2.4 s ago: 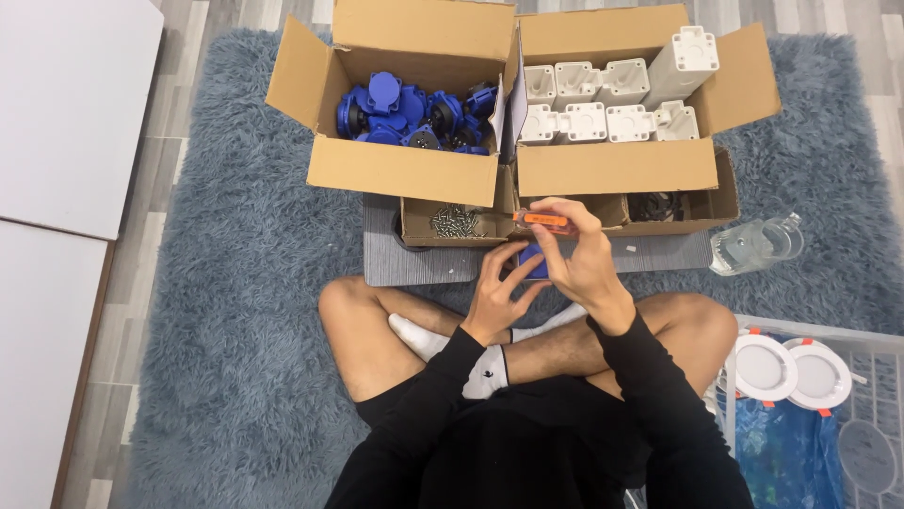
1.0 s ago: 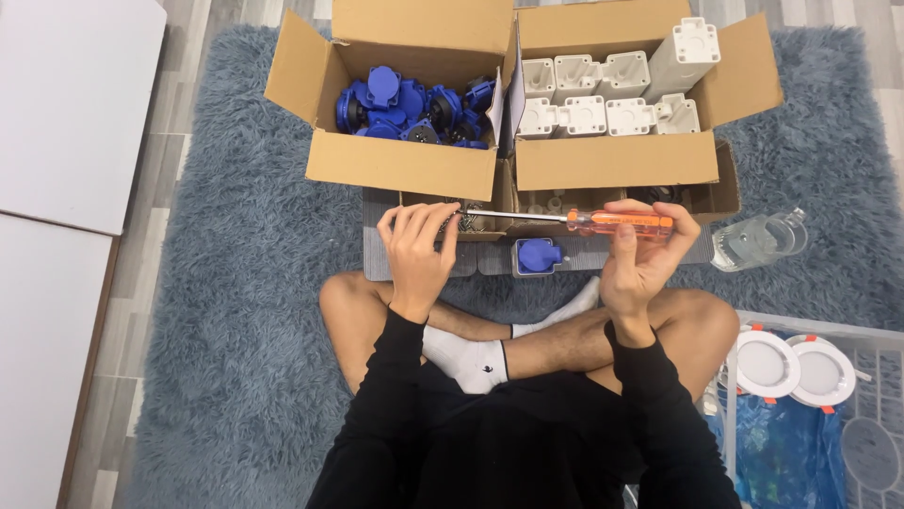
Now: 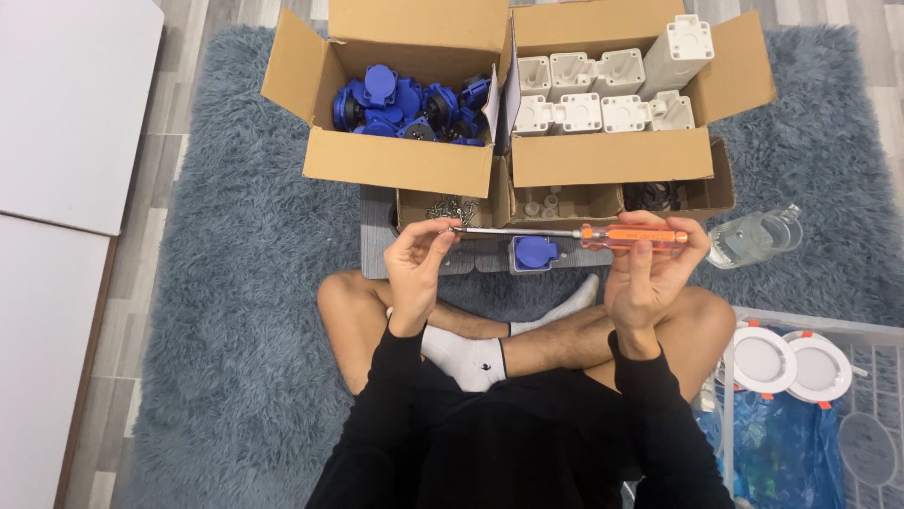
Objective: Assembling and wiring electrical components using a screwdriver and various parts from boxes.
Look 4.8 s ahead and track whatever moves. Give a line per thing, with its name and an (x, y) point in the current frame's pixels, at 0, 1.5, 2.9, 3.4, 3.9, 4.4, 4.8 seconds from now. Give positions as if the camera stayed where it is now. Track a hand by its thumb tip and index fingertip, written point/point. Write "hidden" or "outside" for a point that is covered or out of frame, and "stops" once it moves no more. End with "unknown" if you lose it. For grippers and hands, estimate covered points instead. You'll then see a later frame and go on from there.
orange-handled screwdriver: (586, 236) (638, 233) (595, 237) (600, 235) (601, 239) (597, 236) (585, 242)
left hand: (451, 235)/(448, 226) (546, 279)/(535, 250) (543, 266)/(535, 242) stops
right hand: (652, 241)/(682, 223) (672, 228)/(728, 189) (595, 238)/(617, 181) (577, 226)/(618, 182) (612, 248)/(611, 179) (563, 220)/(608, 182) (593, 247)/(595, 189)

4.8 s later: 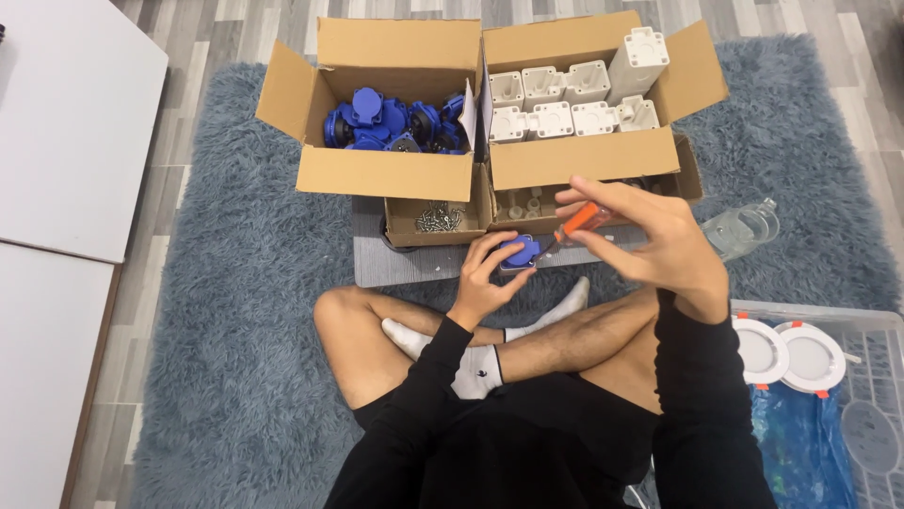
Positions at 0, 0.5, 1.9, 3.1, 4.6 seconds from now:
orange-handled screwdriver: (568, 229) (579, 226) (575, 228) (569, 226) (540, 214)
right hand: (577, 235)/(571, 178) (553, 221)/(573, 173) (551, 217)/(575, 179) (560, 244)/(566, 192) (555, 216)/(585, 191)

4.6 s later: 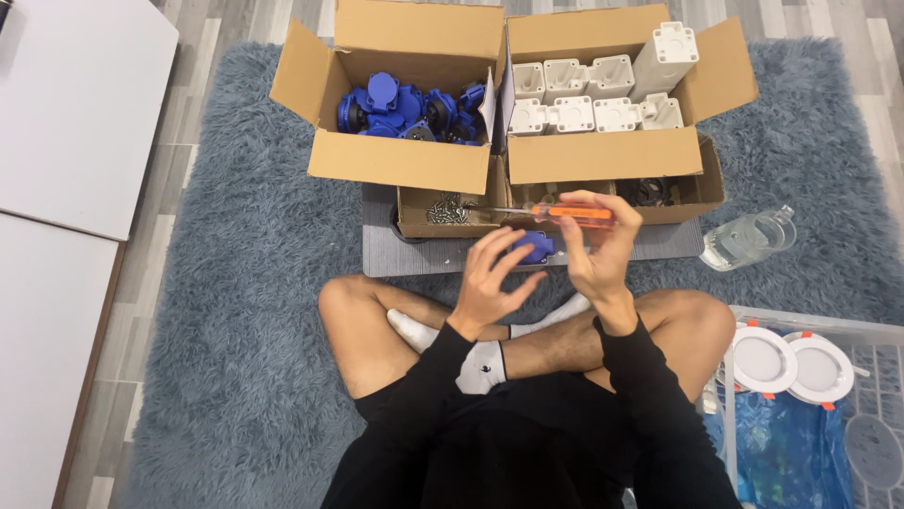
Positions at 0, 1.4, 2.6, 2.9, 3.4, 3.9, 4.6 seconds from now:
orange-handled screwdriver: (551, 213) (579, 219) (590, 227) (593, 235) (610, 246) (551, 298) (458, 233)
left hand: (544, 271)/(534, 245) (457, 215)/(462, 206) (467, 224)/(467, 218) (475, 234)/(471, 227) (492, 259)/(491, 247) (537, 304)/(547, 276) (476, 239)/(422, 200)
right hand: (566, 215)/(598, 192) (610, 222)/(651, 206) (638, 229)/(673, 212) (642, 236)/(678, 219) (644, 260)/(697, 222) (522, 311)/(549, 265) (519, 264)/(537, 231)

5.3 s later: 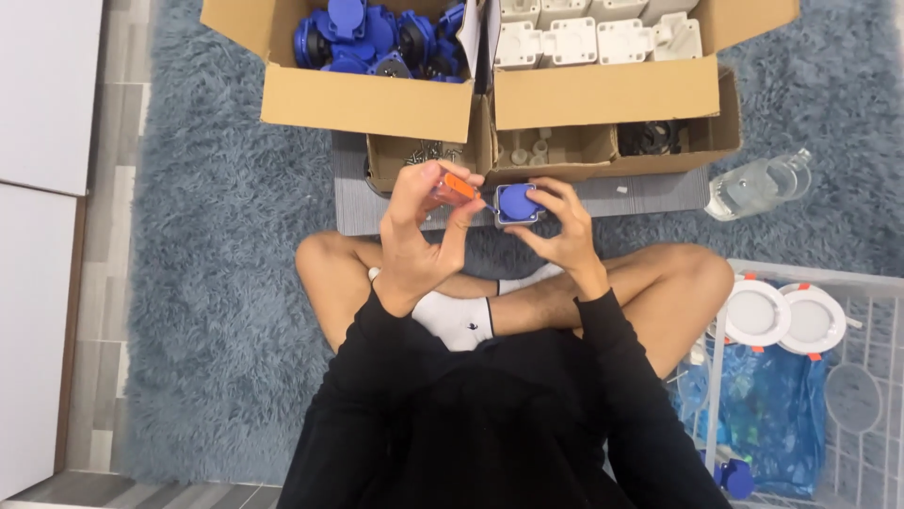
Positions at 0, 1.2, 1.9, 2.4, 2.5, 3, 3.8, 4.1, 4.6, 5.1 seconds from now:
orange-handled screwdriver: (458, 191) (505, 198) (506, 198) (510, 197) (514, 198) stops
left hand: (479, 196)/(432, 152) (501, 197)/(524, 155) (519, 201)/(531, 158) (519, 201)/(534, 157) (505, 197)/(537, 157) (513, 200)/(542, 164) (531, 203)/(532, 161) (538, 215)/(531, 162) (513, 203)/(530, 158) (539, 217)/(532, 161)

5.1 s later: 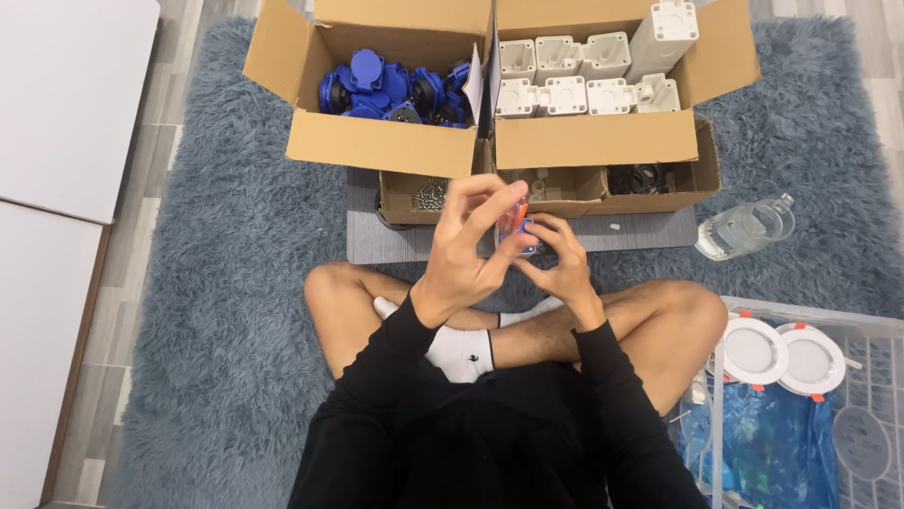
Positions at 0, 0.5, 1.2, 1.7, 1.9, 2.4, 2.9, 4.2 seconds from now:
left hand: (533, 235)/(526, 184) (535, 232)/(525, 187) (514, 220)/(529, 179) (541, 239)/(534, 191) (520, 224)/(530, 187) (521, 224)/(531, 185) (533, 230)/(529, 187) (512, 225)/(531, 190)

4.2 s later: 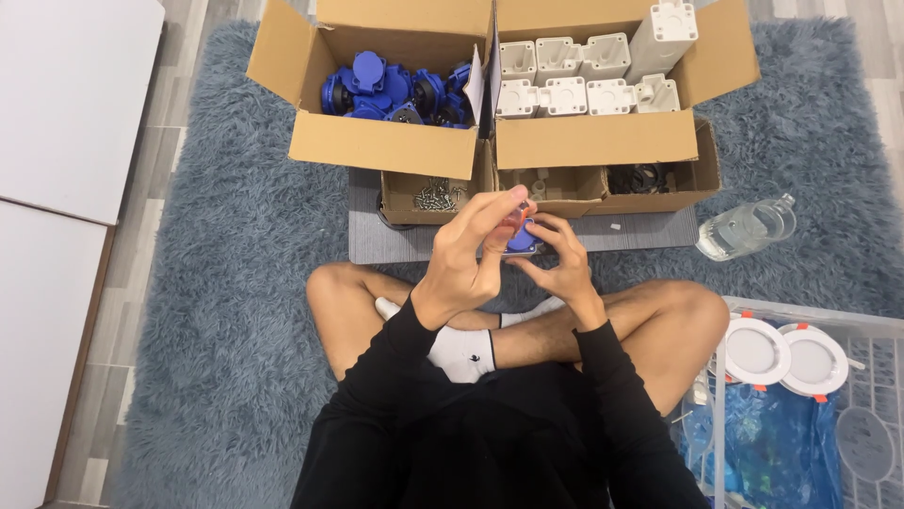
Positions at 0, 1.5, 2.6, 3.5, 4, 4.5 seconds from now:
orange-handled screwdriver: (518, 215) (498, 217) (416, 195) (358, 218) (354, 219) (343, 232)
white socket with blue cap: (520, 236) (515, 234) (509, 235) (504, 224) stops
left hand: (511, 224)/(530, 190) (507, 223)/(516, 184) (428, 201)/(391, 170) (360, 222)/(271, 223) (354, 225)/(265, 228) (328, 238)/(233, 249)
right hand: (510, 257)/(525, 224) (508, 255)/(521, 223) (506, 256)/(520, 222) (443, 214)/(439, 184) (440, 200)/(430, 189) (452, 205)/(446, 198)

